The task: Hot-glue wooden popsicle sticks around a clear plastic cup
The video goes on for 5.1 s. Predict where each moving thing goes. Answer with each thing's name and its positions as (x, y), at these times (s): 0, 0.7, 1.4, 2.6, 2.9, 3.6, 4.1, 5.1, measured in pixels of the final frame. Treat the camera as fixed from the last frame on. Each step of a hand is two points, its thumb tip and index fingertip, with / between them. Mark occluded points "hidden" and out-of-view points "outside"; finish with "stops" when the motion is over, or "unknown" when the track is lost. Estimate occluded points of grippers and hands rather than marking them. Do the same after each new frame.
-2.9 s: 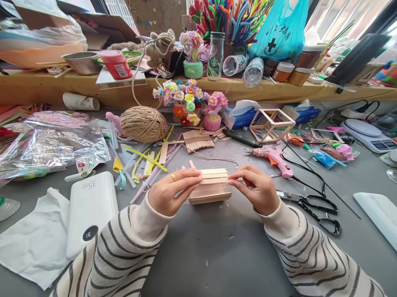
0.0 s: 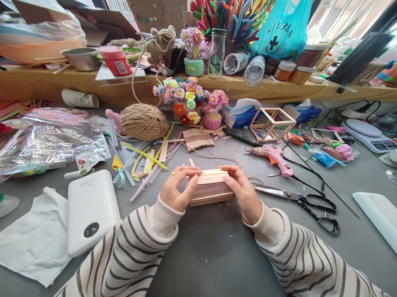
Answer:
left hand: (196, 177)/(201, 175) (188, 175)/(196, 168) (189, 176)/(196, 170) (186, 176)/(197, 170) (187, 177)/(197, 171) (187, 176)/(195, 170) (188, 175)/(195, 171) (198, 179)/(196, 172)

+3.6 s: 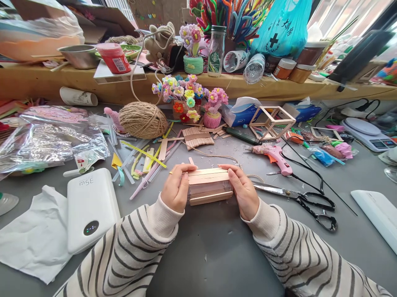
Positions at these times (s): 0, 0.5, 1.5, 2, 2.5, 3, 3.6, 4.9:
left hand: (187, 174)/(195, 169) (187, 173)/(195, 169) (197, 177)/(196, 171) (200, 179)/(195, 169) (197, 178)/(194, 166) (182, 171)/(185, 162) (161, 153)/(161, 159) (182, 147)/(181, 144)
right hand: (230, 170)/(221, 167) (229, 170)/(222, 168) (229, 170)/(222, 169) (227, 175)/(221, 168) (230, 181)/(220, 170) (222, 197)/(211, 179) (222, 198)/(211, 180) (213, 139)/(209, 133)

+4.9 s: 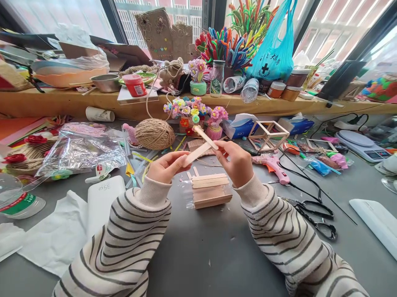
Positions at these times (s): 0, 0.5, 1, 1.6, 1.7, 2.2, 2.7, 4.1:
wooden popsicle stick: (198, 153) (200, 160) (202, 153) (201, 154) (201, 154) (199, 155) (200, 155) (195, 155)
wooden popsicle stick: (205, 137) (208, 145) (210, 146) (213, 149) (213, 149) (205, 140) (204, 142) (211, 145)
left hand: (191, 157)/(189, 154) (207, 160)/(205, 157) (200, 159)/(202, 153) (199, 157)/(202, 160) (201, 157)/(202, 158) (204, 158)/(199, 161) (202, 157)/(201, 161) (199, 158)/(202, 154)
right hand: (216, 149)/(213, 145) (217, 149)/(214, 148) (216, 151)/(214, 153) (214, 150)/(214, 153) (214, 150)/(214, 153) (212, 154)/(210, 149) (210, 155)/(209, 149) (216, 155)/(207, 148)

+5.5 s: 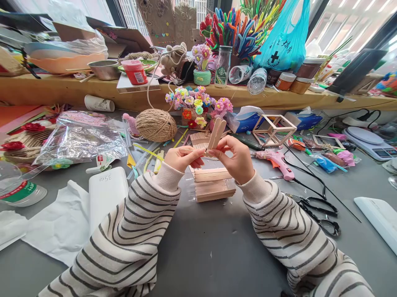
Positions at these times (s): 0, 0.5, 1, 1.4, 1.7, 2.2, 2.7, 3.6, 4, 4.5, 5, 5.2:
wooden popsicle stick: (195, 152) (197, 147) (193, 145) (192, 148) (192, 148) (191, 147) (190, 147) (178, 144) (184, 172) hidden hidden hidden
wooden popsicle stick: (219, 134) (225, 133) (220, 139) (217, 143) (217, 144) (218, 144) (215, 150) (214, 162) (209, 159) (207, 143) (206, 146) (206, 147)
wooden popsicle stick: (214, 134) (222, 132) (218, 137) (215, 141) (215, 142) (216, 142) (213, 145) (191, 140) (193, 150) (195, 166) hidden hidden
left hand: (209, 150)/(204, 158) (209, 152)/(204, 148) (210, 151)/(207, 154) (208, 149)/(207, 165) (208, 150)/(206, 165) (208, 149)/(205, 164) (205, 151)/(203, 163) (191, 139)/(192, 152) (193, 138)/(201, 148) (203, 146)/(206, 149) (207, 152)/(209, 154) (207, 152)/(206, 154)
right hand: (209, 152)/(215, 153) (211, 148)/(217, 150) (215, 141)/(220, 151) (213, 145)/(216, 152) (212, 147)/(216, 153) (211, 148)/(216, 155) (208, 153)/(209, 158) (214, 161)/(206, 156) (215, 161)/(201, 153) (215, 149)/(210, 140) (213, 149)/(209, 150) (212, 151)/(210, 154)

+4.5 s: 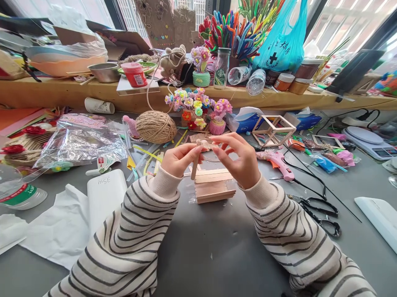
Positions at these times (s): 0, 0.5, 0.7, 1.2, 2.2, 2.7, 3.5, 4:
wooden popsicle stick: (206, 144) (206, 147) (206, 149) (206, 149) (207, 150) (207, 155) stops
left hand: (203, 148)/(205, 151) (207, 153)/(208, 155) (207, 153)/(206, 155) (208, 153)/(206, 157) (208, 154)/(205, 154) (208, 156)/(208, 159) stops
right hand: (214, 151)/(210, 142) (213, 151)/(208, 151) (211, 152)/(209, 155) (211, 154)/(211, 158) (218, 150)/(214, 144) (214, 156)/(210, 155) (212, 158)/(210, 158) (214, 153)/(211, 154)

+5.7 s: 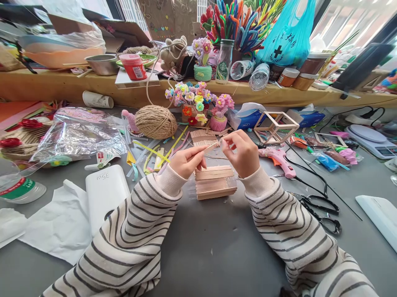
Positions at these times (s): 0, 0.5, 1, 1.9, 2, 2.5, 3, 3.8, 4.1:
wooden popsicle stick: (210, 148) (209, 147) (210, 146) (211, 141) stops
left hand: (206, 153)/(211, 147) (205, 153)/(211, 146) (204, 155)/(212, 147) (203, 158)/(212, 139) (202, 157)/(212, 137) (194, 153)/(212, 136) (194, 152)/(212, 138) (193, 159)/(210, 143) (193, 157)/(212, 141)
right hand: (225, 141)/(222, 145) (212, 147)/(211, 143) (215, 147)/(210, 141) (215, 142)/(208, 142) (215, 142)/(207, 142) (216, 141)/(209, 144) stops

